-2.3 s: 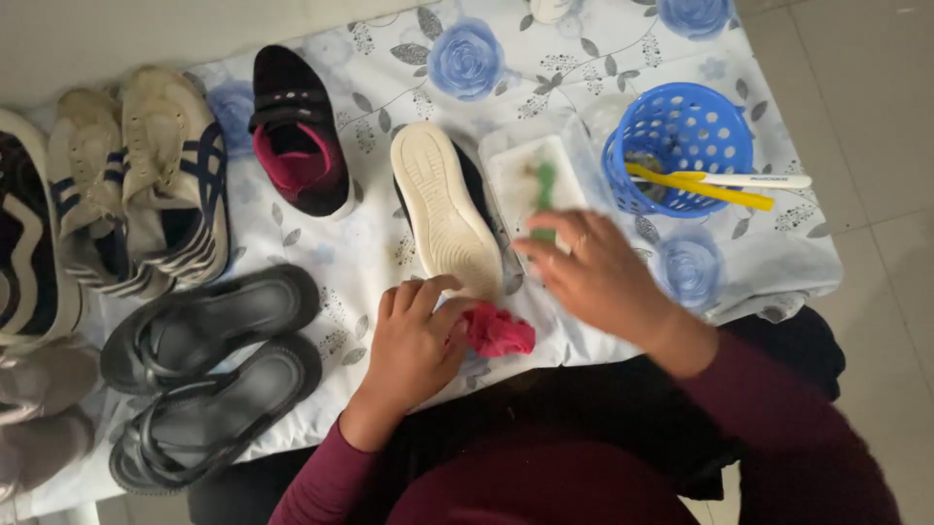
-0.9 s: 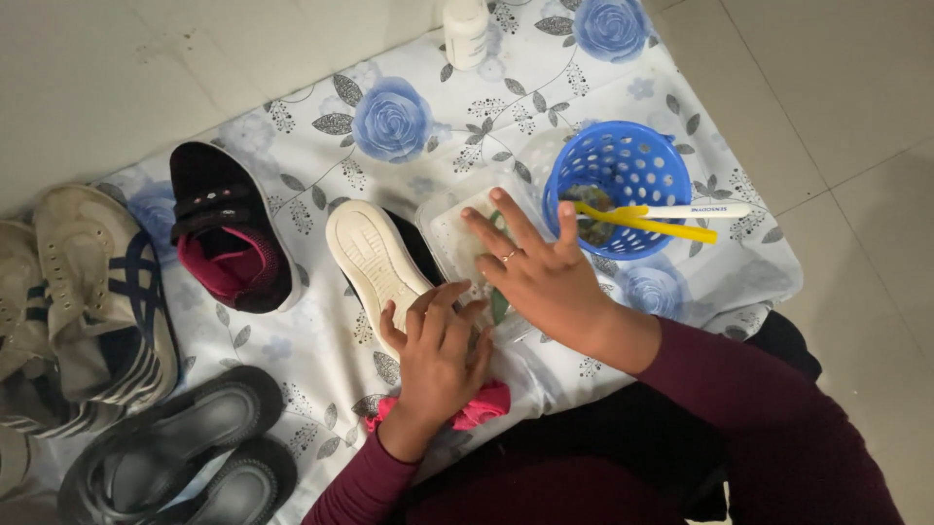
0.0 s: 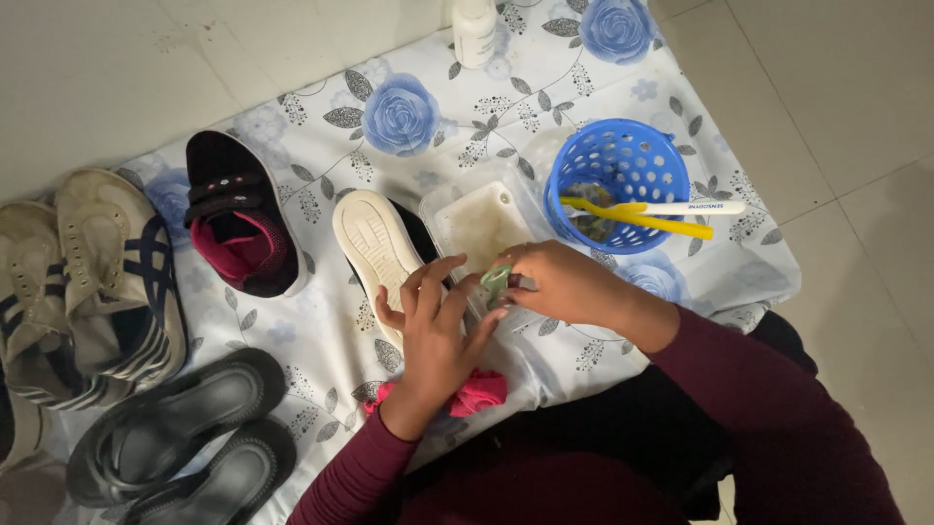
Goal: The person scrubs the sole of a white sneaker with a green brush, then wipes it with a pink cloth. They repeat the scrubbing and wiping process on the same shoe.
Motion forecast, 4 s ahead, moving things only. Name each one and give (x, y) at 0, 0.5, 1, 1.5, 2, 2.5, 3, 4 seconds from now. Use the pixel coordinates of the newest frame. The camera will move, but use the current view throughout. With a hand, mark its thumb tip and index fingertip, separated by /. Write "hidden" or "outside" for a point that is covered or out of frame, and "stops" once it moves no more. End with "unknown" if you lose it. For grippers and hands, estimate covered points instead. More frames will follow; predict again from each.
left hand: (504, 304)/(481, 277) (510, 308)/(484, 258) (497, 297)/(494, 288) (497, 292)/(496, 297) (501, 295)/(494, 302) (505, 292)/(491, 298) (506, 291)/(498, 298) (505, 291)/(506, 283)
right hand: (507, 296)/(492, 284) (497, 303)/(501, 303) (493, 306)/(486, 298) (492, 301)/(492, 296) (489, 284)/(495, 275) (511, 256)/(492, 261) (521, 255)/(497, 271) (523, 274)/(541, 286)

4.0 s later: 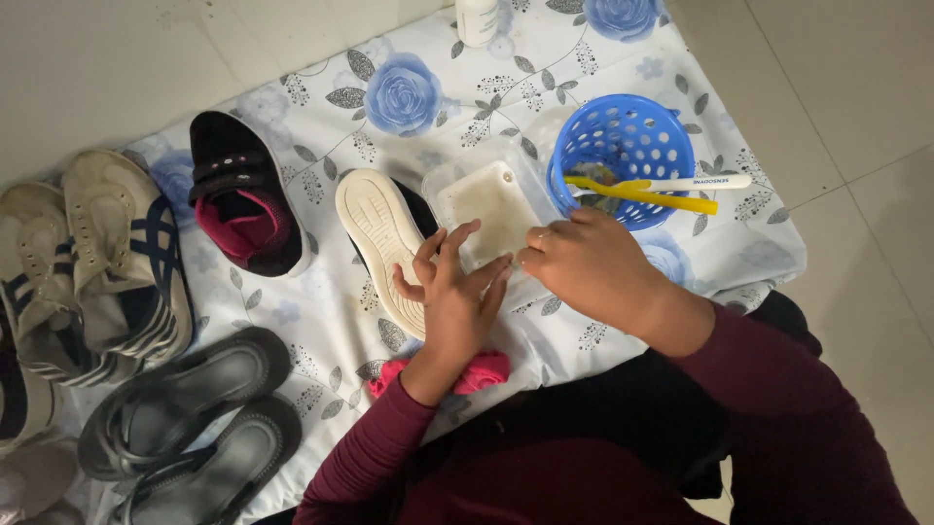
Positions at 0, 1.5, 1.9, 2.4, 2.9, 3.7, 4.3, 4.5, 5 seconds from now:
green scrubbing brush: hidden (504, 276) (521, 246) (453, 277) (424, 282) (429, 255) (416, 256) (416, 260) (419, 284)
left hand: (508, 269)/(509, 262) (527, 307)/(446, 225) (530, 312)/(447, 225) (354, 302)/(361, 219) (377, 255)/(377, 227) (371, 252)/(368, 218) (362, 249)/(372, 221) (361, 251)/(371, 221) (369, 255)/(374, 219)
right hand: (526, 251)/(544, 262) (523, 296)/(518, 257) (554, 275)/(538, 245) (488, 289)/(468, 260) (454, 289)/(398, 273) (458, 261)/(428, 249) (447, 267)/(419, 256) (450, 273)/(424, 262) (453, 294)/(420, 285)

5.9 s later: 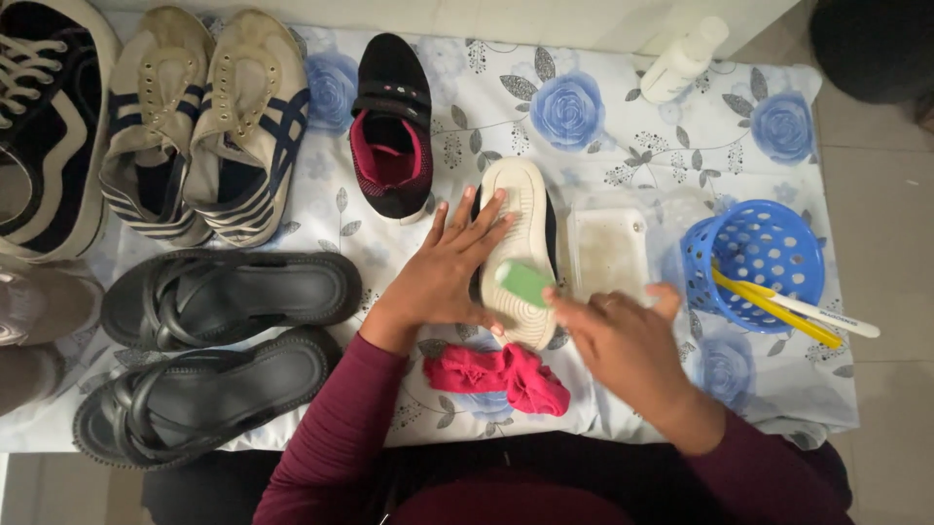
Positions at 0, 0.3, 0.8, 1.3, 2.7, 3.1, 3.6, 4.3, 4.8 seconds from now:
green scrubbing brush: (544, 293) (550, 282) (544, 278) (546, 271) (548, 284) (553, 279) (540, 281) (531, 283) (530, 276)
left hand: (503, 344)/(511, 216) (506, 343)/(513, 213) (505, 340)/(512, 211) (507, 341)/(511, 210) (507, 342)/(506, 209) (505, 346)/(506, 208) (501, 354)/(505, 209) (487, 351)/(491, 198) (492, 349)/(477, 194)
right hand: (575, 318)/(544, 295) (572, 314)/(555, 287) (576, 329)/(545, 289) (578, 311)/(547, 278) (577, 314)/(551, 287) (577, 307)/(547, 278) (548, 294)/(539, 267) (548, 286)/(535, 290) (546, 287)/(533, 285)

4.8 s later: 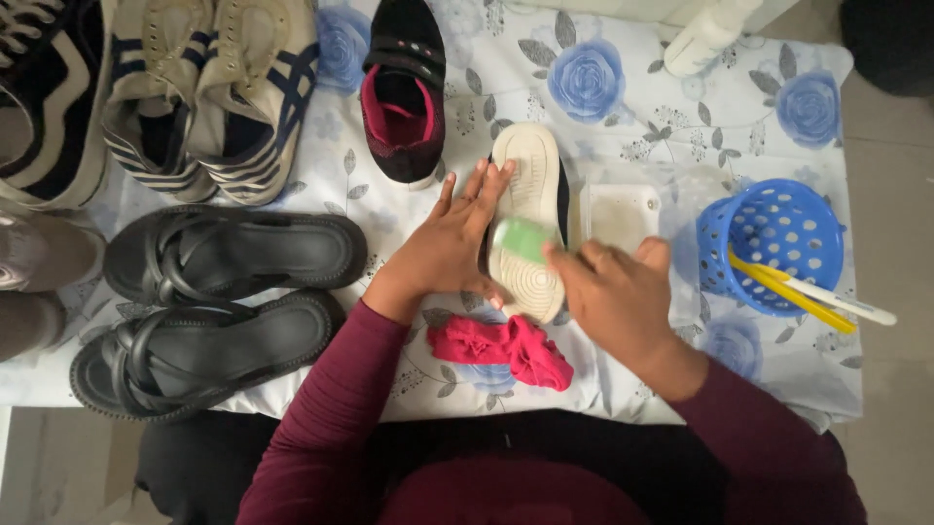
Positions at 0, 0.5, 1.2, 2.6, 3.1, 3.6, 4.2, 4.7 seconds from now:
green scrubbing brush: (544, 246) (545, 242) (543, 259) (574, 270) (583, 259) (554, 288) (556, 290) (581, 259)
right hand: (560, 259)/(547, 256) (560, 254)/(550, 254) (563, 272)/(541, 265) (600, 291)/(573, 285) (611, 272)/(590, 268) (596, 271)/(577, 267) (574, 307)/(555, 300) (605, 278)/(585, 272)

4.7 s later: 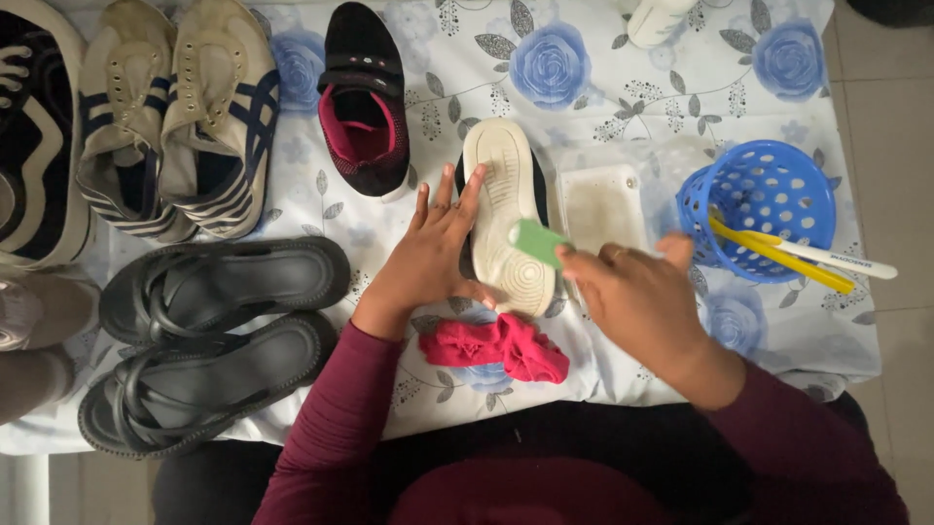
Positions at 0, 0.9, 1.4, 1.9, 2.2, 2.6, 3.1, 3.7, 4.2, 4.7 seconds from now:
green scrubbing brush: (559, 252) (565, 231) (574, 281) (550, 286) (541, 262) (530, 254) (527, 257) (548, 278) (561, 311) (539, 270)
right hand: (584, 269)/(564, 265) (585, 245)/(555, 242) (599, 293)/(581, 289) (568, 297)/(554, 296) (559, 278)/(544, 271) (548, 267)/(533, 262) (534, 271)/(534, 262) (557, 306)/(556, 298) (579, 307)/(580, 299) (548, 283)/(549, 274)

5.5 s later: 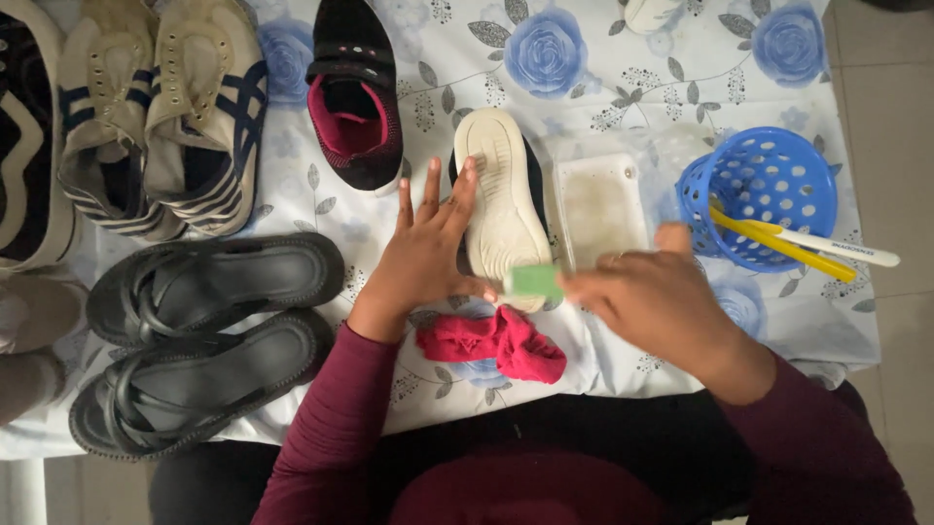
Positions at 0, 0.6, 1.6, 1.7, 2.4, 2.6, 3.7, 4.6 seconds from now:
green scrubbing brush: (555, 283) (563, 266) (612, 257) (610, 258) (636, 273) stops
pink cloth: (492, 341) (492, 341) (492, 341) (492, 341) (476, 353) (499, 380) (481, 376) (464, 364)
left hand: (497, 309)/(472, 170) (501, 303)/(474, 171) (492, 348)/(546, 279) (497, 351)/(540, 315) (477, 274)/(514, 255) (465, 319)/(501, 288) (428, 319)/(444, 326) (382, 370)/(424, 335)
right hand: (580, 293)/(569, 299) (588, 278)/(579, 276) (653, 295)/(635, 267) (632, 292)/(634, 265) (515, 377)/(507, 367) (530, 394)/(517, 390) (538, 361)/(523, 361) (551, 355)/(527, 350)

